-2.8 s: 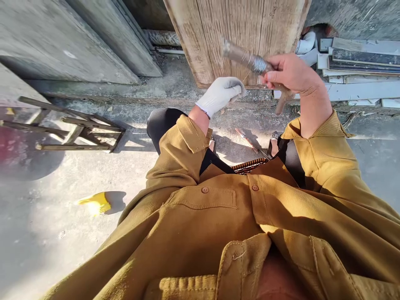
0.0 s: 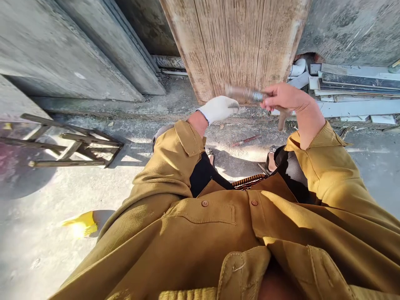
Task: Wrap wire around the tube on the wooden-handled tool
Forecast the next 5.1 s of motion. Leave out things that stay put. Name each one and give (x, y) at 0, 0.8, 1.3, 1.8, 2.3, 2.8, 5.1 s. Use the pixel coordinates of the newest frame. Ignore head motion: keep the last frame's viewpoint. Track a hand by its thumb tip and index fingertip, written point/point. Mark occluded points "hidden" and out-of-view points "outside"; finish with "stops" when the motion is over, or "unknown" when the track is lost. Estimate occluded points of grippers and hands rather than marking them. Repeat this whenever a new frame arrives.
wooden-handled tool with wire-wrapped tube: (259, 97) (257, 93) (262, 97) (262, 96) (263, 96) (257, 127) (264, 85)
thin reddish wire spool stick: (244, 142) (245, 140) (240, 133) (237, 134) (239, 134) hidden (238, 141)

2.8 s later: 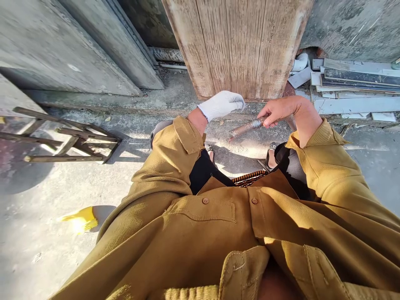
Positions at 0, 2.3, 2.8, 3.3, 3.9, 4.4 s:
wooden-handled tool with wire-wrapped tube: (258, 122) (266, 79) (264, 93) (262, 99) (262, 98) hidden
thin reddish wire spool stick: hidden (239, 137) (228, 139) (229, 136) (227, 141) (224, 143)
left hand: (240, 106)/(243, 110) (244, 106)/(244, 112) (247, 117)/(246, 122) (241, 102)/(241, 106) (248, 114)/(247, 119) (237, 101)/(238, 105)
right hand: (261, 130)/(264, 127) (263, 91)/(267, 93) (264, 102)/(270, 99) (261, 107)/(263, 105) (264, 106)/(269, 103) unknown

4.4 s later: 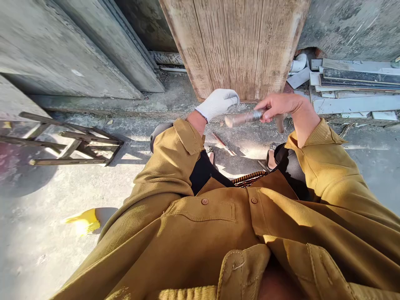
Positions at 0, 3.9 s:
left hand: (236, 102)/(237, 106) (243, 113)/(243, 116)

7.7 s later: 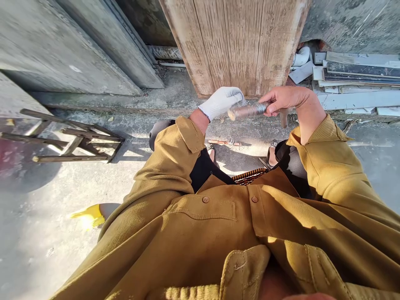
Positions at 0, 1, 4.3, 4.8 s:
wooden-handled tool with wire-wrapped tube: (261, 108) (259, 102) (261, 93) (258, 118)
left hand: (241, 99)/(241, 103) (242, 108)/(242, 110) (253, 118)/(251, 124) (246, 106)/(243, 111)
right hand: (262, 120)/(266, 116) (258, 111)/(265, 109) (259, 101)/(267, 98) (253, 108)/(262, 109)

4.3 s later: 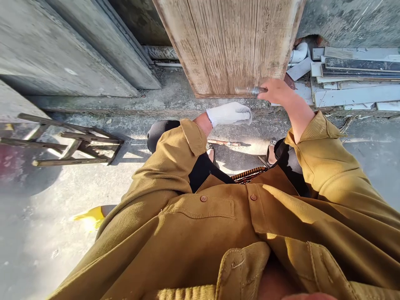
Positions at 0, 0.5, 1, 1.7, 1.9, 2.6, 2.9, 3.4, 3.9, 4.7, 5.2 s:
wooden-handled tool with wire-wrapped tube: (258, 91) (255, 116) (260, 89) (254, 76) (257, 85) (264, 73) (258, 107) (257, 115) (257, 101) (259, 80) hidden
left hand: (250, 117)/(248, 123) (243, 105)/(241, 110) (248, 112)/(248, 119) (244, 109)/(242, 114) (240, 107)/(240, 108) (247, 117)/(247, 123) (245, 115)/(244, 119) (241, 112)/(240, 117) (242, 110)/(242, 116) (244, 113)/(245, 119) (244, 118)/(242, 123)
right hand: (256, 100)/(264, 96) (250, 106)/(259, 108) (260, 97)/(264, 97) (247, 85)/(257, 87) (255, 92)/(258, 95) (257, 80)/(267, 87) (254, 118)/(261, 113) (261, 122)/(264, 122) (258, 108)/(264, 108) (253, 88)/(264, 94) unknown

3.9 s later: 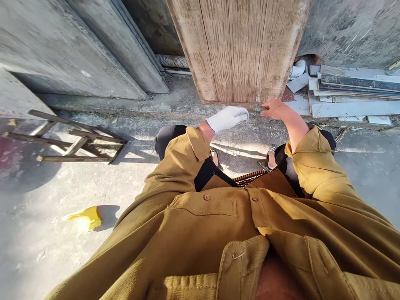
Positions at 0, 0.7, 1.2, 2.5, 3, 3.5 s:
wooden-handled tool with wire-wrapped tube: (259, 109) (262, 92) hidden (253, 121) (256, 105) (253, 128)
right hand: (261, 116)/(265, 116) (257, 98)/(266, 103) unknown

